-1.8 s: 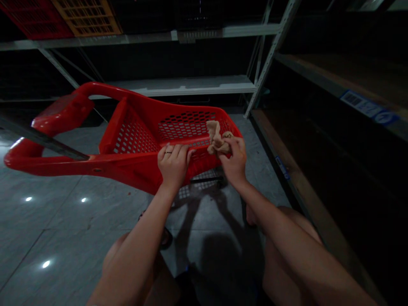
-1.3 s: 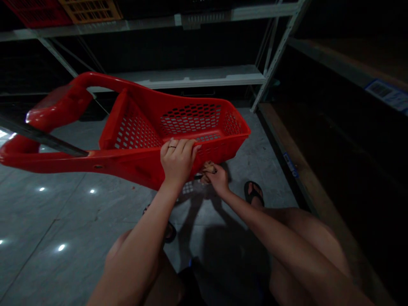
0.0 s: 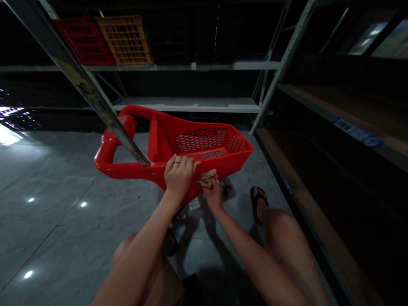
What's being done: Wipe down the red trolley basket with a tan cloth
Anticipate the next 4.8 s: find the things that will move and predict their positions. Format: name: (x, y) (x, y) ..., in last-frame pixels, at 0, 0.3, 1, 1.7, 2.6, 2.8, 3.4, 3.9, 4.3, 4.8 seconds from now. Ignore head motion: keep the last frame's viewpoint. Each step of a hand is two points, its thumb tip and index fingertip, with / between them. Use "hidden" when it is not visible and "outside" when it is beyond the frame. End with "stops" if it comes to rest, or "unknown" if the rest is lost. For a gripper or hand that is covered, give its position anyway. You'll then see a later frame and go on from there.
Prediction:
red shopping trolley: (191, 151) (199, 157) (237, 192) (231, 187) (235, 190) (236, 190) (236, 192) (253, 185) (274, 205) (268, 203)
tan cloth: (207, 178) (217, 190) (244, 212) (289, 192) (211, 230) (216, 215) (223, 219) (231, 225) (303, 239) hidden
left hand: (199, 162)/(192, 163) (209, 174)/(204, 173) (176, 217)/(166, 197) (193, 196)/(171, 199) (194, 192)/(177, 195) (194, 193)/(177, 196) (199, 195)/(180, 201) (225, 206)/(202, 203) (226, 241)/(217, 229) (243, 233)/(222, 220)
right hand: (204, 183)/(204, 179) (216, 194)/(215, 193) (246, 211)/(246, 203) (295, 197)/(296, 187) (214, 230)/(213, 223) (224, 220)/(226, 211) unknown

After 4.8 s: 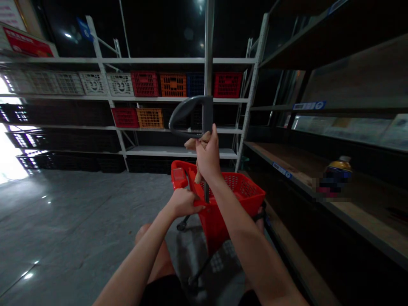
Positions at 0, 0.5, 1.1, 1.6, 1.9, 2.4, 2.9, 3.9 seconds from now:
red shopping trolley: (222, 202) (205, 189) (195, 189) (198, 194) (196, 191) (198, 192) (199, 191) (204, 186)
tan cloth: (200, 144) (205, 169) (211, 199) (230, 192) (225, 182) (224, 178) (236, 179) (239, 173)
left hand: (203, 206)/(195, 205) (211, 198)/(206, 201) (184, 184)/(189, 185) (181, 182)/(181, 180) (186, 184)/(181, 192) (190, 187)/(185, 196) (191, 185)/(189, 192) (194, 189)/(192, 195)

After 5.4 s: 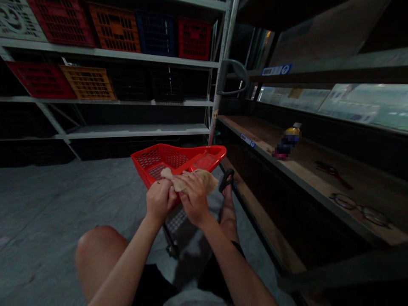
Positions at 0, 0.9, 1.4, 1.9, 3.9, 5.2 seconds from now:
red shopping trolley: (175, 168) (156, 183) (152, 181) (151, 183) (168, 175) (154, 184)
tan cloth: (190, 180) (205, 171) (192, 187) (203, 181) (194, 155) (188, 170)
left hand: (170, 186)/(174, 190) (208, 183)/(200, 163) (176, 195)/(179, 189) (203, 195)/(199, 181) (192, 156)/(192, 156) (185, 175)/(185, 166)

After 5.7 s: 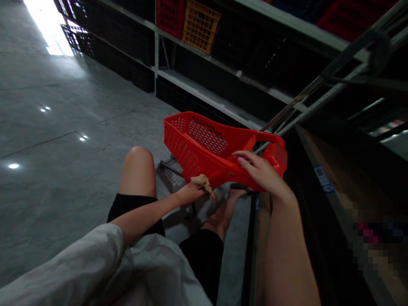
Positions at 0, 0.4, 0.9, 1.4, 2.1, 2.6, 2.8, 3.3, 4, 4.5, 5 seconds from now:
red shopping trolley: (212, 151) (213, 147) (215, 148) (215, 151) (219, 145) (225, 140) (231, 140) (239, 143) (232, 139) (236, 134) (234, 132)
tan cloth: (205, 184) (212, 157) (213, 159) (186, 138) (205, 141) (180, 125) (223, 144) (206, 142) (253, 148) (205, 136) (224, 141)
left hand: (207, 190)/(209, 189) (222, 171)/(229, 164) (214, 170)/(222, 163) (185, 143)/(192, 137) (212, 151)/(215, 148) (192, 134)/(192, 136) (230, 147)/(229, 147) (206, 141)/(208, 138) (249, 147)/(250, 144) (206, 135)/(206, 134) (223, 136)/(226, 132)
right hand: (239, 159)/(231, 157) (222, 151)/(221, 159) (227, 144)/(225, 155) (229, 150)/(223, 159) (245, 146)/(244, 154) (251, 142)/(250, 148) (251, 143)/(249, 144) (262, 146)/(265, 138) (263, 149)/(271, 140) (252, 149)/(263, 137) unknown

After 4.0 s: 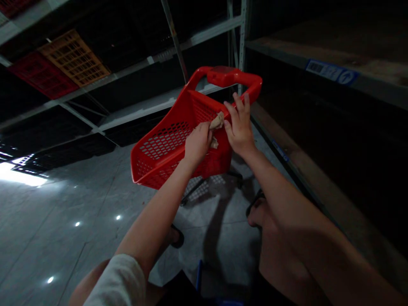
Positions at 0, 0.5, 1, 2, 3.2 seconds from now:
red shopping trolley: (185, 143) (182, 135) (178, 136) (180, 137) (181, 134)
tan cloth: (215, 128) (158, 167) (181, 152) (227, 123) (184, 186)
left hand: (210, 132)/(210, 127) (155, 168)/(159, 163) (169, 154)/(171, 144) (157, 164)/(160, 171) (175, 160)/(167, 173)
right hand: (226, 121)/(223, 102) (215, 132)/(211, 109) unknown

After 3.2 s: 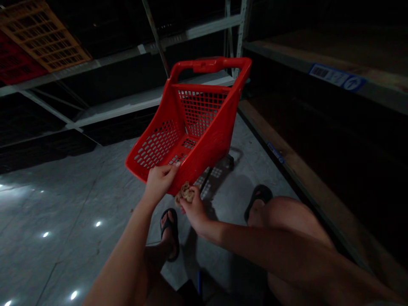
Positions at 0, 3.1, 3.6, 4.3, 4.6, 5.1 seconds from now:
red shopping trolley: (186, 134) (172, 140) (170, 140) (166, 136) stops
tan cloth: (186, 194) (198, 175) (191, 147) (204, 163) (202, 169) (207, 155)
left hand: (179, 164)/(168, 181) (176, 190)/(173, 192) (160, 185)/(160, 182) (180, 178)/(181, 171) (168, 176)/(166, 171) (174, 170)/(175, 171)
right hand: (180, 196)/(186, 188) (193, 187)/(195, 185) (189, 165)/(194, 160) (199, 174)/(204, 170) (201, 182)/(201, 180) (202, 162)/(206, 159)

